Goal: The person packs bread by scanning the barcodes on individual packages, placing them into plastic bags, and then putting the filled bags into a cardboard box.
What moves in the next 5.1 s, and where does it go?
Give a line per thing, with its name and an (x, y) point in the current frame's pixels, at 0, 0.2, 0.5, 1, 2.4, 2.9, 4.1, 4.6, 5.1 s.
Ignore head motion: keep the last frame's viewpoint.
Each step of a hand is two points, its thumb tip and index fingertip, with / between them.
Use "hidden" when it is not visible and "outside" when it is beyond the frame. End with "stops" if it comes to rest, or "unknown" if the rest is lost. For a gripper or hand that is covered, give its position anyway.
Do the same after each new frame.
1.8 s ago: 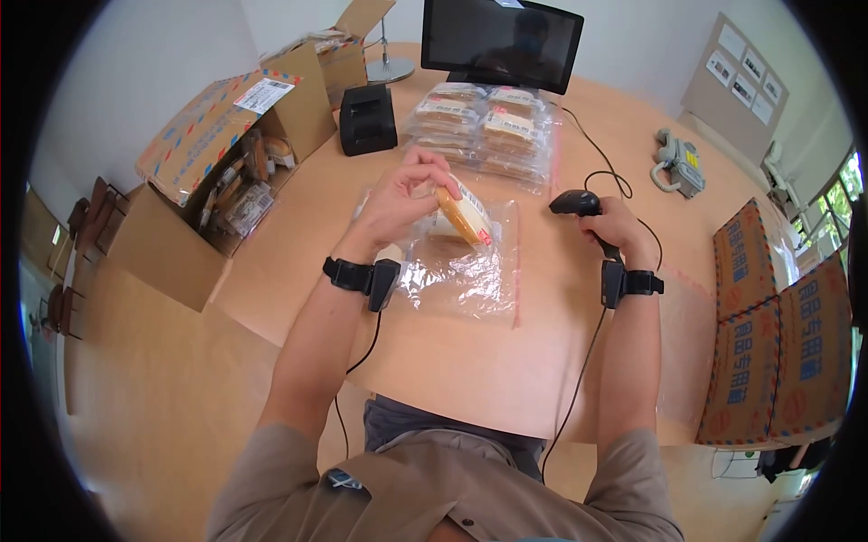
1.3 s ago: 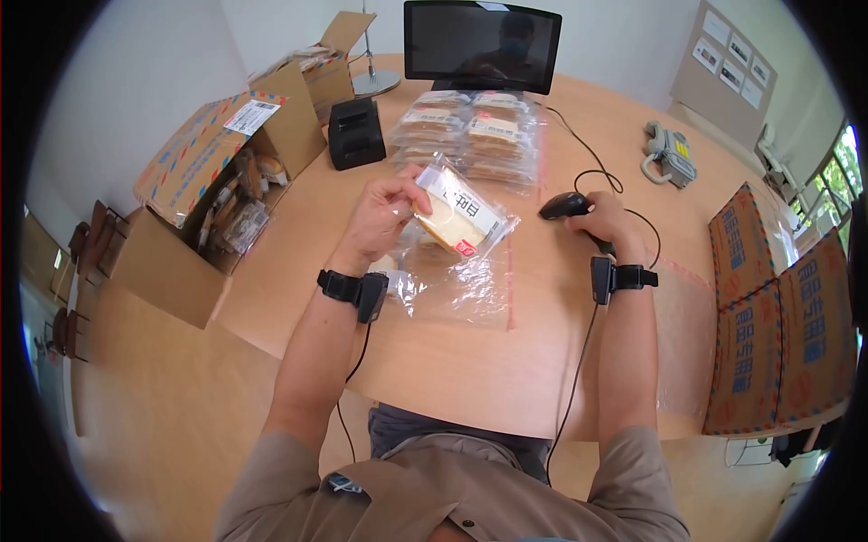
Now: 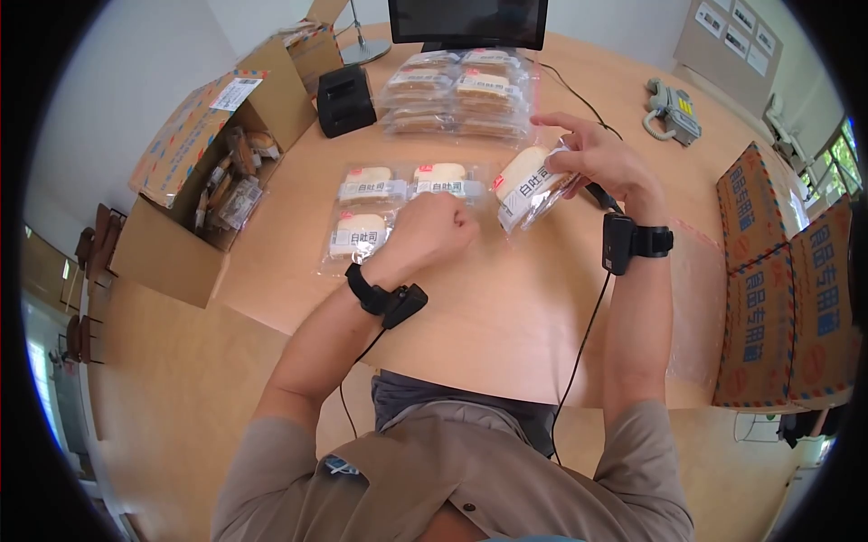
wrapped toast slice: (532, 184) (524, 193) (502, 192) (471, 233) (445, 232) (458, 82) (488, 74) stops
clear plastic bag of toast packs: (411, 220) (408, 219) (404, 219) (396, 216) (416, 214) (417, 79) (457, 78) stops
clear plastic bag: (693, 309) (693, 309) (693, 309) (693, 309) (693, 309) (693, 309) (693, 309) (693, 309) (676, 292)
left hand: (466, 226)/(446, 231) (458, 207)/(433, 216) (460, 211)/(440, 222) (464, 217)/(450, 225) (368, 220)/(345, 186) (362, 76)/(357, 45) (427, 57)/(424, 53) (379, 243)/(412, 192) (409, 221)/(421, 198)
right hand: (552, 161)/(540, 134) (540, 170)/(527, 151) (513, 167)/(516, 161) (466, 211)/(471, 207) (478, 182)/(492, 158) (491, 23)/outside (506, 55)/(524, 71) (676, 273)/(682, 241) (699, 298)/(698, 303)

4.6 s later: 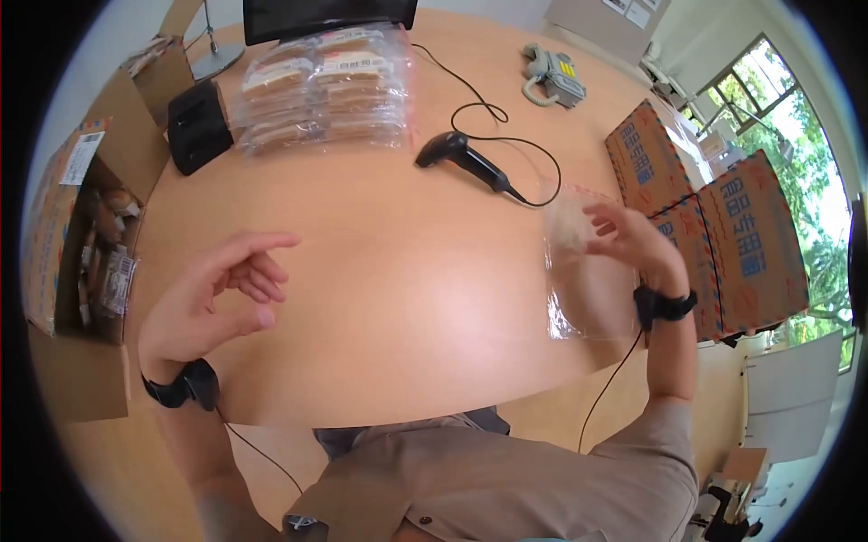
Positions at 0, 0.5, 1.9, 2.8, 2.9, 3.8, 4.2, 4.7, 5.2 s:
black barcode scanner: (461, 154) (461, 154) (461, 154) (455, 153) (455, 151) (369, 140) (350, 169) (344, 179) (448, 131)
clear plastic bag: (593, 268) (590, 262) (305, 250) (310, 263) stops
wrapped toast slice: (115, 282) (115, 282) (115, 282) (119, 266) (118, 266) (295, 216) stops
left hand: (274, 318)/(292, 241) (294, 266)/(300, 233) (304, 298)/(293, 227) (121, 280)/(98, 246) (123, 288)/(99, 253) (292, 217)/(277, 172) (291, 220)/(288, 183) stops
right hand: (587, 247)/(586, 212) (610, 259)/(609, 263) (321, 279)/(324, 242) (454, 165)/(458, 155) (454, 166)/(456, 156) (369, 160)/(379, 162) (354, 189)/(362, 186) (345, 197)/(358, 196) (450, 151)/(455, 151)

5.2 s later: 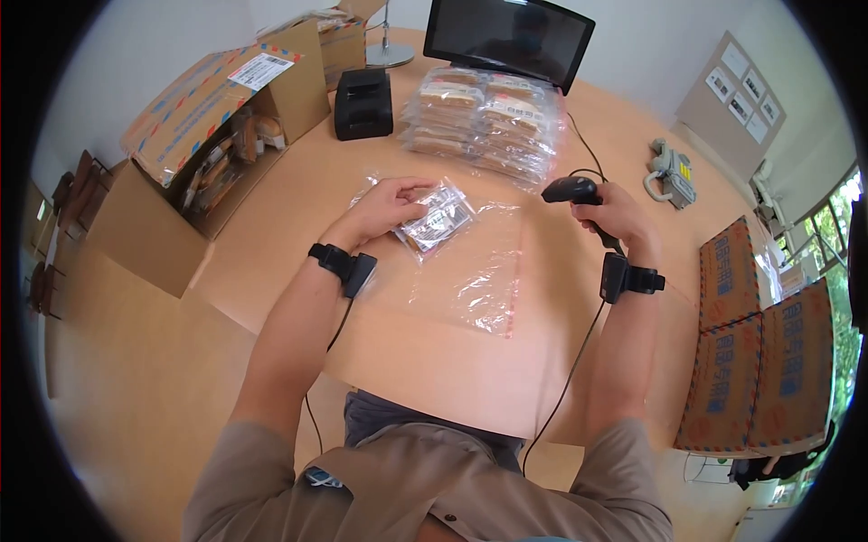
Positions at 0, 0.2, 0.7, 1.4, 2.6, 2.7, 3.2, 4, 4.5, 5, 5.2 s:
black barcode scanner: (580, 195) (587, 210) stops
clear plastic bag: (441, 255) (441, 255) (441, 255) (441, 255) (412, 254) (408, 253) (410, 245) (408, 249) (402, 246) (401, 240) (400, 237)
wrapped toast slice: (434, 218) (434, 217) (441, 199) (463, 217) (529, 223) (538, 220) (533, 254) (481, 244) (391, 216) (369, 215) (367, 212)
left hand: (425, 214)/(437, 189) (425, 213)/(437, 189) (425, 203)/(438, 176) (453, 217)/(465, 204) (472, 278)/(451, 258) (480, 272)/(457, 255) (472, 232)/(460, 237) (480, 225)/(475, 224) (469, 214)/(471, 211) stops
right hand: (577, 212)/(580, 214) (583, 224)/(589, 226) (591, 212)/(602, 203) (483, 211)/(476, 201) (546, 204)/(539, 201) (555, 198)/(546, 195) (535, 225)/(525, 225) (487, 259)/(496, 226) (463, 243)/(455, 214) (450, 227)/(439, 212) (439, 243)/(429, 232)

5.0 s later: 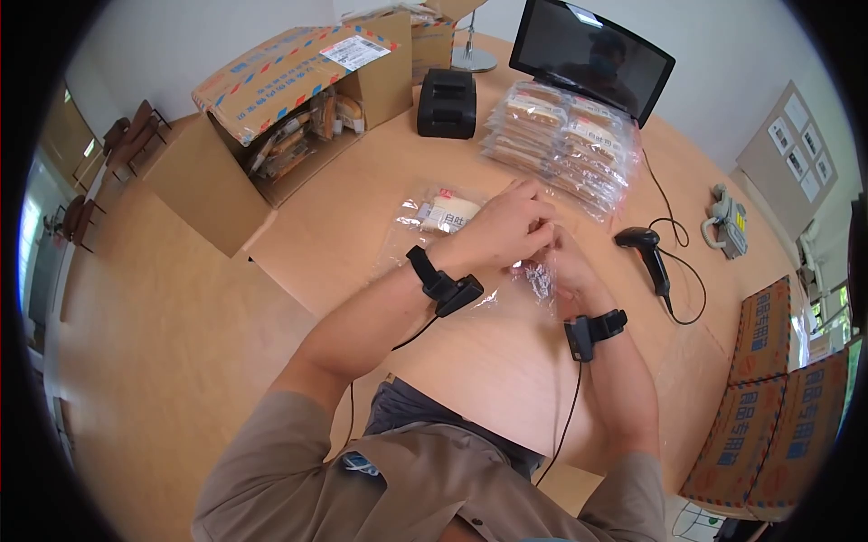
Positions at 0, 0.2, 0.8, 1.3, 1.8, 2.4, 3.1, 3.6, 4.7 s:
black barcode scanner: (647, 252) (647, 252) (647, 252) (647, 252) (647, 252) (647, 252) (648, 253) (647, 248) (600, 238)
clear plastic bag: (472, 244) (472, 241) (476, 238) (480, 249) (485, 257) stops
wrapped toast slice: (445, 214) (444, 211) (452, 200) (467, 204) stops
wrapped toast slice: hidden hidden hidden hidden hidden hidden (500, 184) (537, 245) (531, 233)
left hand: (548, 229)/(545, 225) (549, 228)/(545, 225) (545, 230)/(541, 223) (442, 225)/(434, 177) (462, 261)/(471, 202) (299, 124)/(288, 108) (485, 156)/(493, 164) (513, 225)/(539, 196) (526, 235)/(519, 205)
right hand: (521, 240)/(512, 224) (509, 253)/(501, 241) (501, 270)/(496, 266) (547, 266)/(542, 273) (542, 251)/(551, 222) (550, 271)/(552, 241) (657, 237)/(662, 231) (637, 260)/(647, 253) (592, 256)/(600, 257)

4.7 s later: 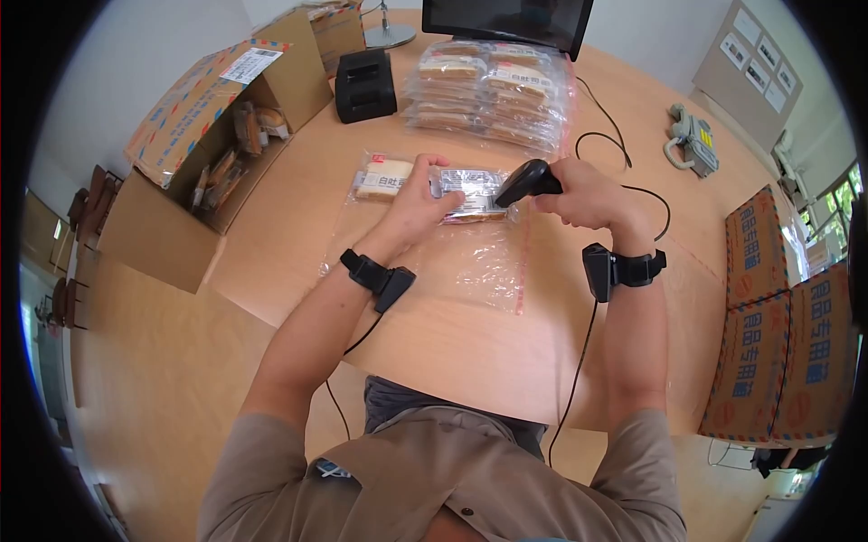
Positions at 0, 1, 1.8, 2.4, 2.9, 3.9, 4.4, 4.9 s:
black barcode scanner: (533, 180) (603, 180) (599, 185) stops
wrapped toast slice: (469, 192) (472, 197) (452, 233) (485, 172) (546, 165) (476, 179) (464, 177) (462, 182)
left hand: (464, 196)/(450, 167) (452, 196)/(450, 167) (455, 182)/(431, 198) (461, 185)/(461, 148) (509, 239)/(487, 231) (497, 207)/(486, 209) (497, 205)/(486, 208) (499, 222)/(486, 223)
right hand: (537, 202)/(548, 201) (599, 194)/(601, 192) (568, 159)/(570, 146) (521, 192)/(518, 170) (575, 161)/(573, 155) (507, 183)/(506, 178) (500, 209)/(503, 204) (512, 196)/(511, 198)

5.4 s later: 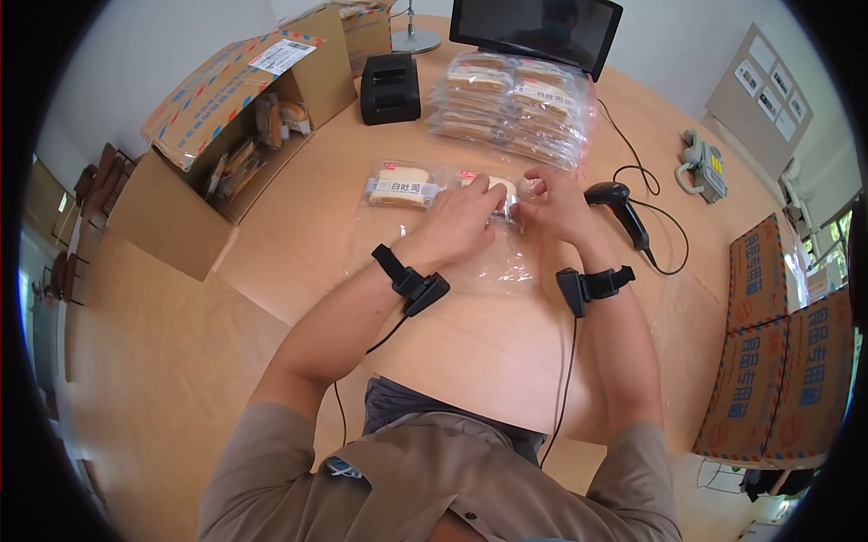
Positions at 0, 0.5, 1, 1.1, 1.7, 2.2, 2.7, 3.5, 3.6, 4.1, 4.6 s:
black barcode scanner: (618, 205) (618, 205) (618, 205) (618, 205) (618, 205) (618, 205) (618, 205) (618, 202) (618, 201) (620, 168) (600, 161)
wrapped toast slice: hidden hidden hidden hidden hidden hidden (264, 141) (464, 166) (482, 186) (491, 220) (492, 217)
left hand: (489, 228)/(495, 210) (478, 207)/(485, 174) (489, 214)/(500, 195) (497, 229)/(508, 208) (478, 253)/(493, 225) (282, 139)/(251, 108) (265, 121)/(247, 100) (456, 182)/(460, 161) (461, 194)/(463, 175) (474, 227)/(470, 181) (466, 214)/(464, 145)
right hand: (517, 206)/(531, 176) (509, 224)/(529, 196) (518, 219)/(531, 204) (519, 213)/(532, 201) (542, 208)/(548, 198) (617, 173)/(620, 169) (626, 184)/(630, 179) (609, 216)/(616, 211) (612, 215)/(617, 210) (608, 186)/(610, 184) (589, 187)/(586, 180)

